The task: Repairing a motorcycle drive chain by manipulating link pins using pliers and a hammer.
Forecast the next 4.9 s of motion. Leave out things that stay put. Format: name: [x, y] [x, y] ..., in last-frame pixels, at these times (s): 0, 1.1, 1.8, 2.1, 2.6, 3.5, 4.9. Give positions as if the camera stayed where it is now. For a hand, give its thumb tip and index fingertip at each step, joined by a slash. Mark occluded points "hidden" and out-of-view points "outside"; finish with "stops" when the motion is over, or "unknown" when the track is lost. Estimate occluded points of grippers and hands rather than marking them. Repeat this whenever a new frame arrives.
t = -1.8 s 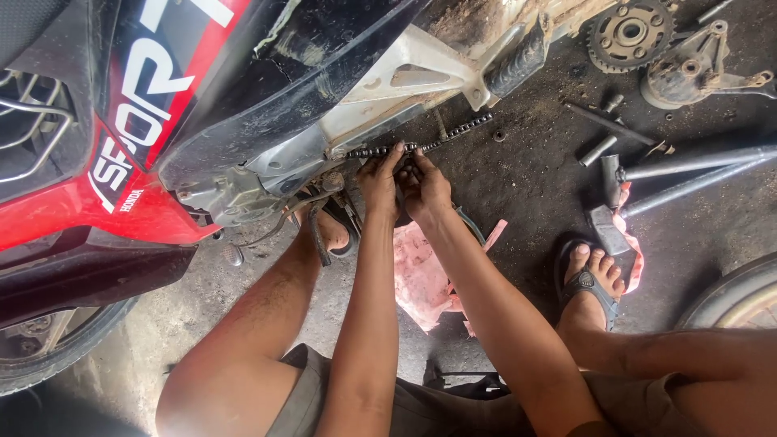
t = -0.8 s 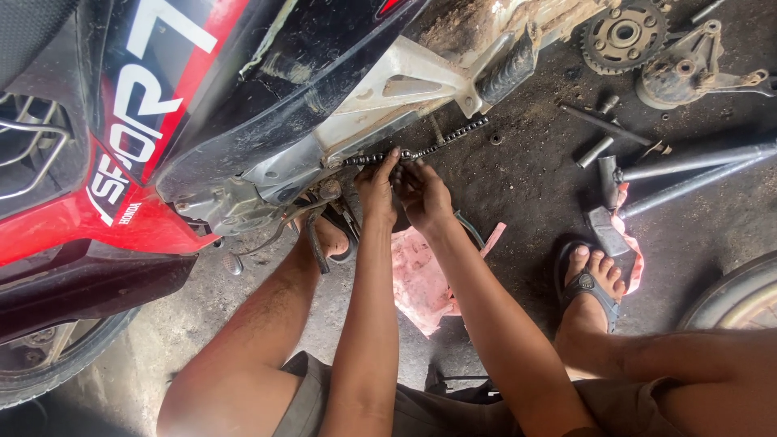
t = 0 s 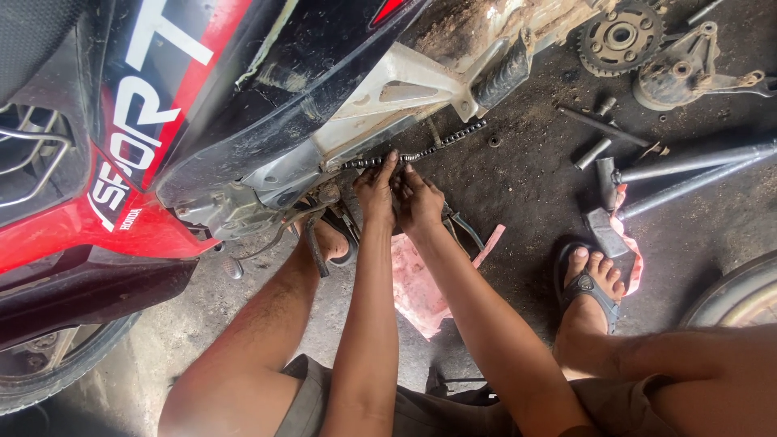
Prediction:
left hand: [399, 157]/[393, 172] [409, 156]/[398, 168] [395, 157]/[393, 169] [398, 159]/[393, 173] [399, 163]/[391, 175] [380, 152]/[389, 162] [436, 160]/[437, 178]
right hand: [402, 164]/[407, 173] [410, 165]/[412, 172] [419, 183]/[417, 192] [405, 154]/[402, 160] [424, 145]/[422, 148] [445, 117]/[445, 118] [463, 109]/[469, 111]

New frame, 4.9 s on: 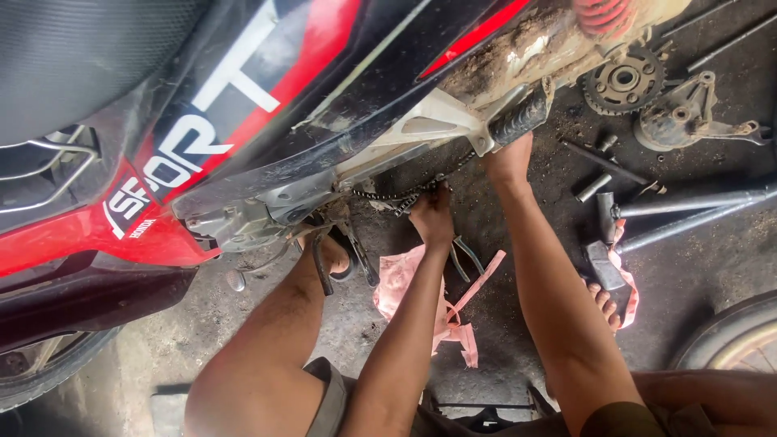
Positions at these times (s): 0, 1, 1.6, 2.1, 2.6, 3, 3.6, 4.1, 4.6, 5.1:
motorcycle drive chain: [427, 186] [459, 174] [480, 167] [491, 175] [507, 216] [524, 213] [533, 196] [549, 173] [539, 162] [554, 168]
square-headed hammer with metal handle: [670, 229] [670, 229] [670, 229] [670, 229] [670, 229] [670, 229] [670, 229] [670, 229] [660, 218] [649, 263]
red and white plastic strip: [626, 277] [626, 277] [626, 277] [626, 277] [626, 277] [626, 277] [626, 277] [626, 277] [626, 277] [603, 250]
left hand: [445, 186]/[445, 203] [444, 161]/[450, 191] [400, 159]/[408, 186] [375, 178]/[380, 193] [370, 176]/[372, 190] [465, 218]/[459, 207] [515, 215]/[502, 218] [516, 233]/[516, 219] [509, 232]/[505, 231] [519, 238]/[518, 235]
right hand: [472, 138]/[478, 140] [512, 145]/[511, 141] [562, 107]/[560, 117] [598, 124]/[595, 128] [576, 145]/[571, 156] [562, 144]/[562, 151] [524, 175]/[520, 150] [664, 261]/[639, 244] [613, 237]/[611, 230] [587, 257]/[603, 248]

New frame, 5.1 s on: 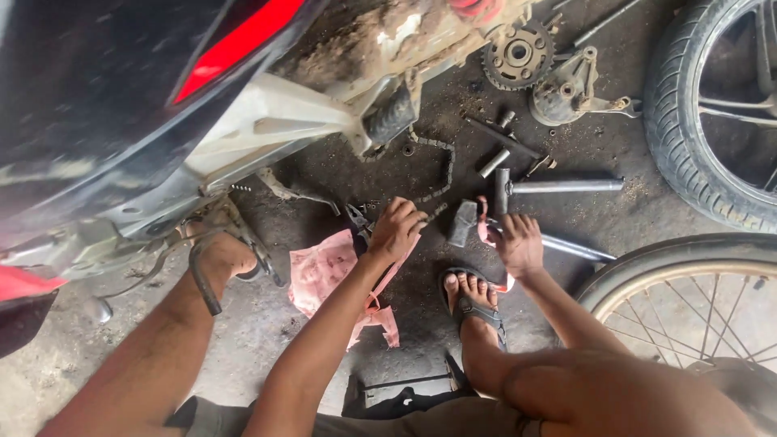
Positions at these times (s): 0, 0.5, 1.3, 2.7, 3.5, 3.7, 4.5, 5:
square-headed hammer with metal handle: [534, 238] [517, 231] [509, 229] [519, 233] stops
T-shaped hammer with cylindrical head: [552, 187] [552, 187] [552, 187] [552, 187] [552, 187] [548, 181] [510, 236] [491, 240]
red and white plastic strip: [488, 237] [477, 224] [463, 252] stops
left hand: [423, 223]/[422, 220] [435, 227]/[435, 223] [437, 216]/[440, 215] [439, 207]/[424, 202] [426, 209]/[417, 202] [430, 208]/[418, 202] stops
right hand: [485, 235]/[498, 225] [472, 236]/[470, 234] [545, 162]/[545, 159] [458, 231]/[457, 222] [462, 216]/[460, 209] [517, 195]/[515, 188] [491, 249]/[506, 247] [485, 259]/[500, 257]

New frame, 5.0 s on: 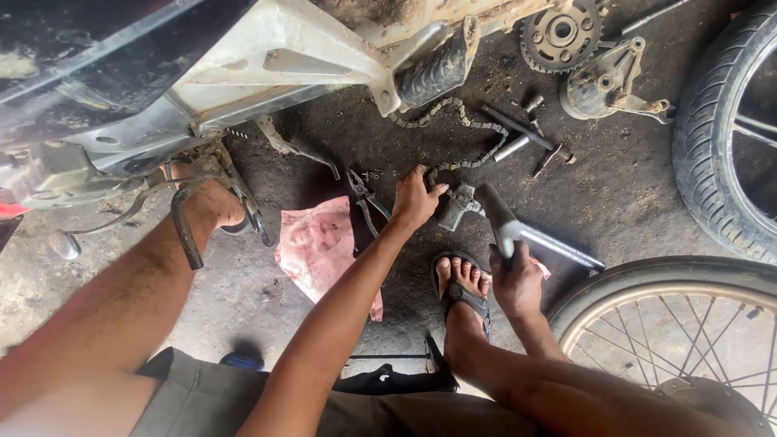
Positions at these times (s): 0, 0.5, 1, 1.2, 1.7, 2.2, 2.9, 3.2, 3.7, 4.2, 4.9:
T-shaped hammer with cylindrical head: [504, 237] [555, 263] [503, 231] [535, 269] [498, 241] [500, 233] [559, 270] [528, 224] [519, 224] [503, 236] [492, 186]
right hand: [490, 252]/[506, 253] [506, 245]/[513, 254] [494, 249]/[509, 253] [490, 244]/[507, 245] [480, 265]/[494, 267] [481, 256]/[490, 258] [475, 240]/[488, 241] [511, 236]/[514, 253] [504, 241]/[514, 248] [485, 254]/[498, 261] [471, 213]/[478, 209]

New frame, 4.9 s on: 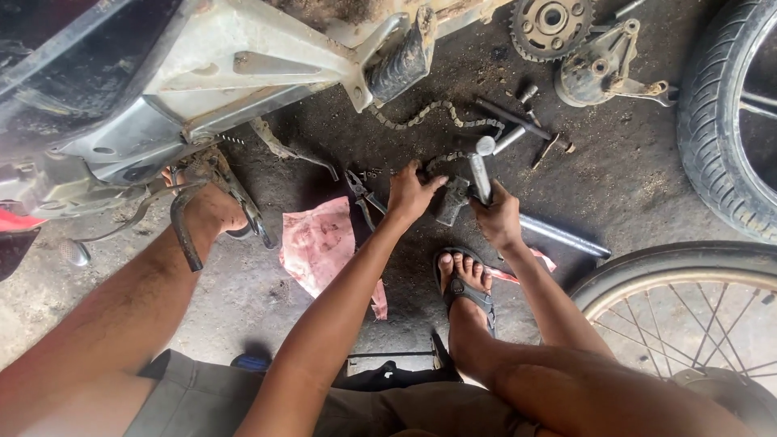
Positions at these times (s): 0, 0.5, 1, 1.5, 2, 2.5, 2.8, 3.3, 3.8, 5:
motorcycle drive chain: [467, 124] [472, 128] [473, 128] [475, 127] [471, 129] [471, 126] [472, 133] [470, 138] [472, 133] [464, 140]
T-shaped hammer with cylindrical head: [481, 176] [488, 172] [478, 215] [501, 227] [510, 246] [543, 235] [483, 224] [470, 235] [506, 233] [592, 181]
left hand: [442, 178]/[424, 171] [448, 184]/[429, 176] [444, 183]/[427, 174] [446, 182]/[427, 170] [446, 182]/[424, 171] [445, 181]/[424, 170] [445, 183]/[425, 173] [444, 188]/[421, 175] [443, 185]/[425, 175] [449, 197]/[458, 189]
right hand: [466, 205]/[472, 201] [468, 205]/[476, 202] [478, 243]/[487, 249] [496, 247]/[504, 242] [491, 251]/[494, 243] [508, 238]/[513, 240] [495, 234]/[508, 242] [480, 249]/[496, 257] [497, 245]/[505, 251] [541, 191]/[550, 179]

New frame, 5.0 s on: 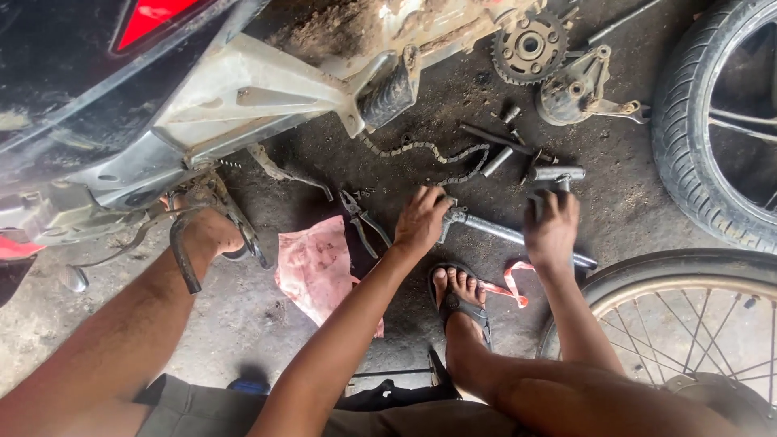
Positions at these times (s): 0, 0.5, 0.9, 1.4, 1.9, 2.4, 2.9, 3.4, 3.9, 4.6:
motorcycle drive chain: [452, 159] [448, 159] [447, 171] [440, 175] [451, 172] [453, 171] [448, 170] stops
T-shaped hammer with cylindrical head: [561, 194] [582, 174] stops
pink rag: [314, 266] [314, 266] [314, 266] [314, 266] [314, 266] [314, 266] [314, 266] [314, 266] [314, 294] [277, 310]
small metal socket: [511, 114] [508, 111] [496, 189] [457, 204] [462, 203] stops
short metal pin punch: hidden hidden hidden hidden hidden hidden hidden hidden [343, 260] [325, 246]
left hand: [439, 213]/[448, 205] [439, 212]/[443, 208] [432, 205]/[434, 200] [426, 205]/[429, 199] [441, 209]/[444, 204] [448, 211]/[448, 205] [440, 208]/[447, 205] [408, 202]/[417, 187] [314, 291]/[316, 272] [337, 239]/[327, 244]
right hand: [526, 205]/[534, 193] [520, 122]/[504, 118] [485, 188]/[488, 184] [450, 213]/[455, 203] [448, 218]/[460, 200] [465, 215]/[465, 209] [461, 218]/[465, 209] [453, 217]/[455, 209] [457, 226]/[467, 206] [362, 253]/[377, 248]

